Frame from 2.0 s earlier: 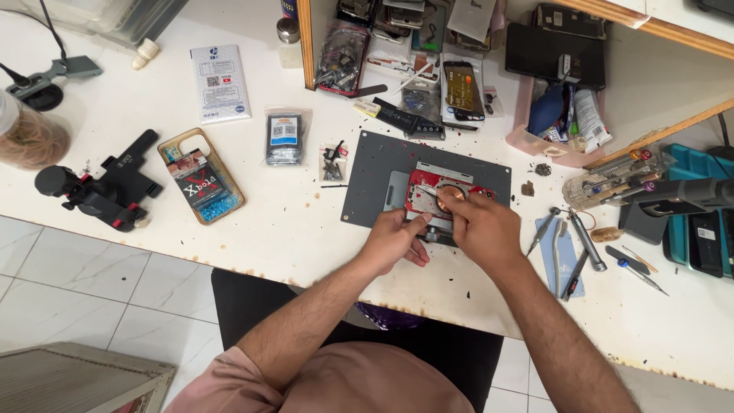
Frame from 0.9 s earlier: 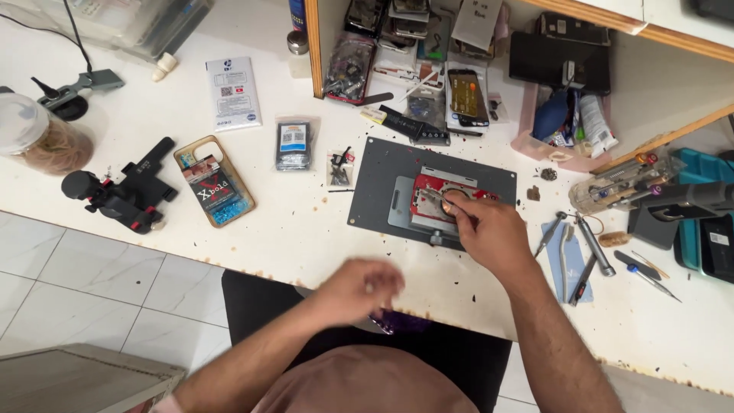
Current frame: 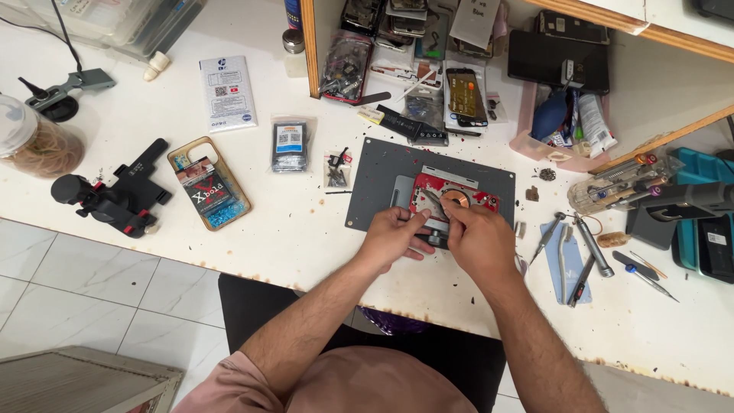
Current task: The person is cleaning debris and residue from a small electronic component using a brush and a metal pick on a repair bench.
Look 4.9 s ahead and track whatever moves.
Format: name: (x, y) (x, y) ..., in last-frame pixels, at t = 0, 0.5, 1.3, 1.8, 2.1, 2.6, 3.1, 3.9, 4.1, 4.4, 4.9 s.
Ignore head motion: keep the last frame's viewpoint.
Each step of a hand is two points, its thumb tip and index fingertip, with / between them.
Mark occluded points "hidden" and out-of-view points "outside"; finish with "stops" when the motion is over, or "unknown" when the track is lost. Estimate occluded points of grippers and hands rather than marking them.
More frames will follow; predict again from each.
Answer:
right hand: (456, 218)/(444, 203) (453, 224)/(441, 204) (458, 220)/(443, 202) (457, 217)/(442, 203) (457, 218)/(443, 203) (458, 213)/(444, 201) (455, 211)/(446, 201) (456, 211)/(443, 201) (454, 209)/(444, 199) (453, 207)/(443, 197) (452, 203)/(446, 201)

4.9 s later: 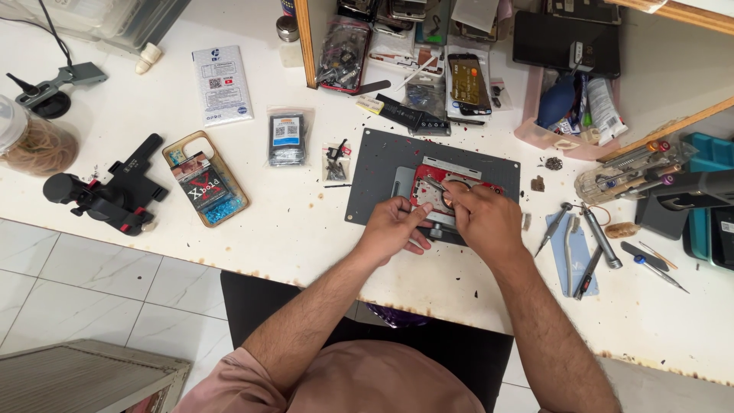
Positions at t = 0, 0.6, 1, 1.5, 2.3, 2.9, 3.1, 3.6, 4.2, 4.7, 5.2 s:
right hand: (455, 195)/(448, 193) (460, 186)/(453, 178) (460, 186)/(454, 178) (457, 197)/(448, 185) (454, 199)/(446, 191) (455, 199)/(445, 190) (457, 197)/(446, 188) (460, 197)/(451, 188) (450, 203)/(444, 194) (448, 198)/(443, 188) (452, 199)/(449, 193)

